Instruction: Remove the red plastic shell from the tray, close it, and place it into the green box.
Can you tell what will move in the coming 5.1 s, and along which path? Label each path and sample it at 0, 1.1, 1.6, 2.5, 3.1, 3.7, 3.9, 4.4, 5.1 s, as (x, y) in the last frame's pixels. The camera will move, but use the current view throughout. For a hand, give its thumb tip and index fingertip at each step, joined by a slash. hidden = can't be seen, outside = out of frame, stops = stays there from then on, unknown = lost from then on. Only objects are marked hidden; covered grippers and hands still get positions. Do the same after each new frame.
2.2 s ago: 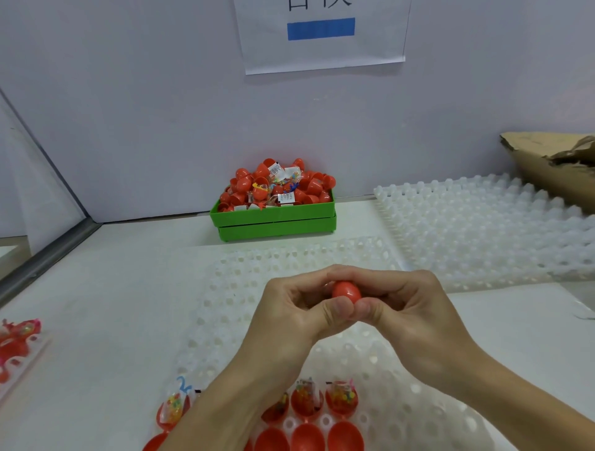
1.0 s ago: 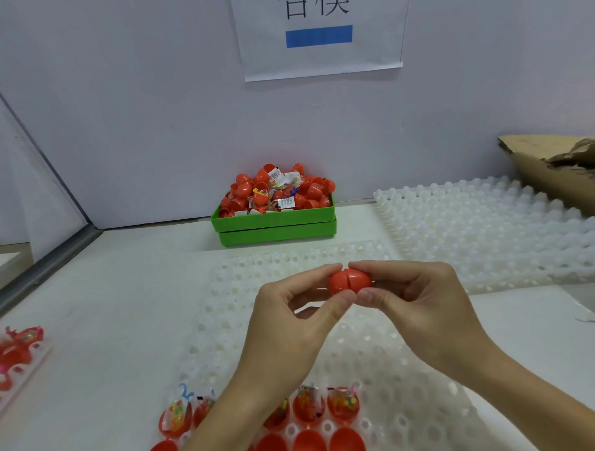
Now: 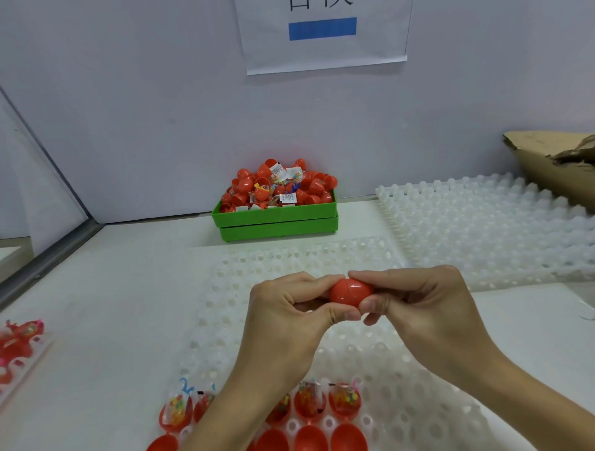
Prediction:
red plastic egg shell: (351, 293) (347, 297) (350, 271) (272, 156) hidden hidden hidden hidden hidden
red plastic egg shell with pink toy: (347, 419) (347, 419) (347, 419) (347, 419) (347, 419) (347, 419) (347, 419) (347, 419) (356, 289)
left hand: (366, 311)/(365, 276) (341, 283)/(356, 272) (336, 273)/(340, 261) (265, 161)/(279, 153) (270, 176)/(275, 150) (308, 272)/(321, 275) (305, 266)/(318, 263) (301, 275)/(312, 264) (360, 313)/(356, 265)
right hand: (360, 302)/(349, 277) (342, 299)/(319, 276) (348, 293)/(335, 255) (283, 156)/(282, 148) (297, 143)/(294, 128) (347, 285)/(330, 291) (337, 336)/(320, 349) (338, 417)/(326, 384) (361, 290)/(364, 291)

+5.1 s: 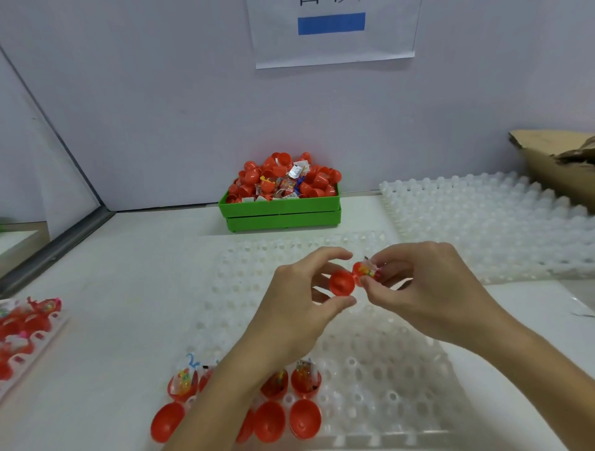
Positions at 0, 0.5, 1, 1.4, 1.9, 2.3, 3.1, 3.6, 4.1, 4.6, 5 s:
red plastic egg shell with pink toy: (353, 278) (345, 273) (344, 268) (348, 261) (350, 268) (352, 270) (355, 269) (356, 264) (352, 272) (352, 276) (348, 271)
left hand: (357, 300)/(354, 255) (345, 287)/(367, 245) (344, 281)/(357, 255) (345, 280)/(335, 251) (352, 284)/(351, 253) (355, 276)/(357, 255) (355, 289)/(357, 245) (355, 282)/(355, 241) (338, 276)/(347, 247) (364, 291)/(358, 260) (349, 267)/(359, 254)
right hand: (358, 278)/(361, 280) (358, 286)/(360, 264) (358, 279)/(361, 255) (357, 278)/(358, 247) (363, 282)/(351, 265) (359, 286)/(355, 254) (362, 278)/(357, 255) (357, 279)/(352, 248) (356, 283)/(352, 258) (347, 285)/(342, 256) (351, 276)/(336, 252)

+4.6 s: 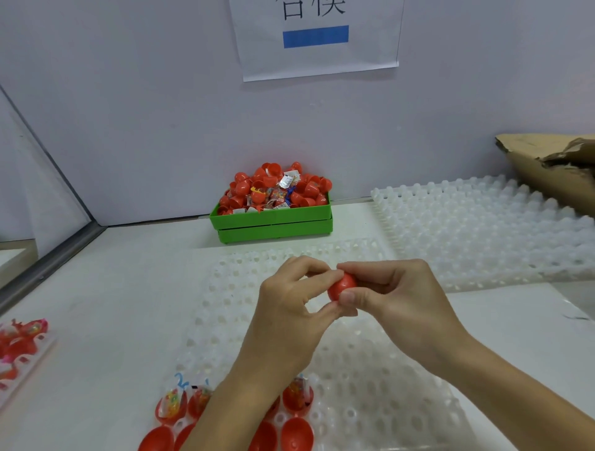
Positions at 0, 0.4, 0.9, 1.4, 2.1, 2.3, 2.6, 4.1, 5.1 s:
red plastic egg shell with pink toy: (342, 286) (338, 283) (333, 289) (338, 273) (340, 286) (334, 281) (343, 280) (334, 274) (331, 273)
left hand: (354, 302)/(348, 270) (338, 279)/(348, 265) (326, 282)/(339, 266) (328, 274)/(334, 261) (333, 296)/(353, 270) (336, 287)/(342, 279) (366, 303)/(344, 261) (315, 264)/(330, 259) (328, 272)/(335, 267)
right hand: (337, 296)/(332, 267) (339, 288)/(325, 263) (332, 291)/(320, 268) (336, 294)/(335, 253) (353, 289)/(338, 270) (333, 286)/(323, 265) (339, 285)/(328, 265) (335, 288)/(335, 258) (334, 281)/(332, 257)

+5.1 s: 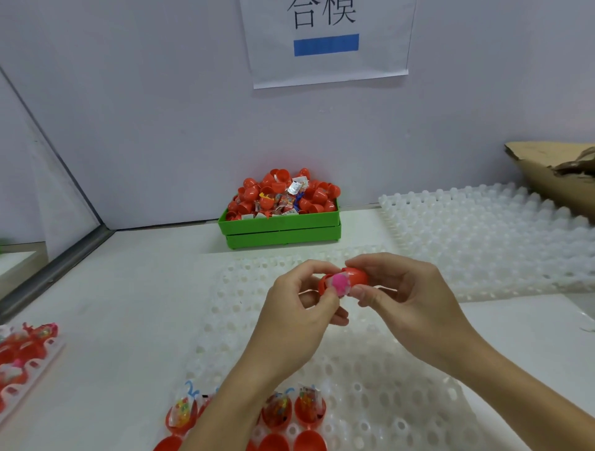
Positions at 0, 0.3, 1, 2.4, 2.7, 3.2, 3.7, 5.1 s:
red plastic egg shell with pink toy: (343, 281) (325, 219) (296, 157) hidden hidden hidden hidden hidden
red plastic egg shell with blue toy: (310, 427) (310, 427) (310, 427) (310, 427) (310, 427) (310, 427) (344, 322) (340, 299)
left hand: (340, 280)/(347, 275) (325, 217)/(328, 208) (277, 165)/(295, 159) (273, 275)/(287, 286) (285, 302)/(299, 310) (288, 306)/(300, 310) (338, 307)/(336, 294) (342, 315)/(348, 287)
right hand: (346, 290)/(344, 265) (330, 223)/(324, 207) (321, 158)/(301, 160) (360, 265)/(343, 275) (339, 330)/(323, 336) (302, 436)/(295, 398) (340, 330)/(345, 318) (348, 300)/(341, 275)

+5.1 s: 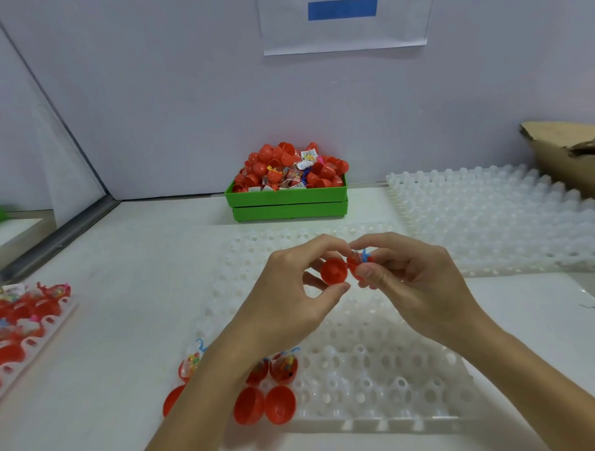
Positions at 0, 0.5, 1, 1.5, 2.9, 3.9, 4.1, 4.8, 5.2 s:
red plastic egg shell with blue toy: (347, 268) (350, 256) (352, 263) (348, 264) (349, 261) (350, 259) (355, 256) (354, 257) (356, 262)
left hand: (350, 282)/(357, 255) (352, 277)/(340, 246) (360, 274)/(353, 244) (354, 274)/(353, 259) (341, 254)/(352, 255) (353, 259)/(355, 244) (354, 267)/(362, 239) (354, 270)/(355, 236) (353, 273)/(349, 236)
right hand: (357, 267)/(350, 243) (362, 267)/(365, 239) (356, 276)/(353, 254) (357, 270)/(354, 249) (354, 269)/(355, 250) (357, 271)/(360, 253) (362, 265)/(366, 250) (360, 264)/(363, 240) (365, 265)/(362, 243)

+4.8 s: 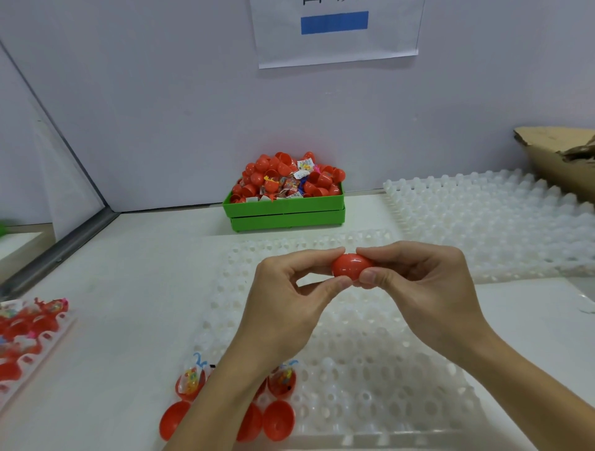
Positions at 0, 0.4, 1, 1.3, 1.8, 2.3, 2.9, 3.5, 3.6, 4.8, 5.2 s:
left hand: (350, 281)/(350, 247) (350, 283)/(345, 246) (354, 277)/(352, 258) (372, 278)/(355, 240) (356, 269)/(359, 241) (348, 271)/(352, 243) (355, 273)/(350, 246) (353, 282)/(355, 247) (352, 281)/(353, 247) (349, 280)/(340, 228) (362, 282)/(352, 252)
right hand: (357, 275)/(358, 251) (362, 275)/(357, 254) (351, 272)/(340, 249) (359, 271)/(344, 249) (354, 277)/(337, 250) (365, 256)/(345, 243) (361, 268)/(355, 246) (353, 278)/(357, 250) (352, 280)/(356, 252) (352, 278)/(356, 252) (354, 275)/(359, 248)

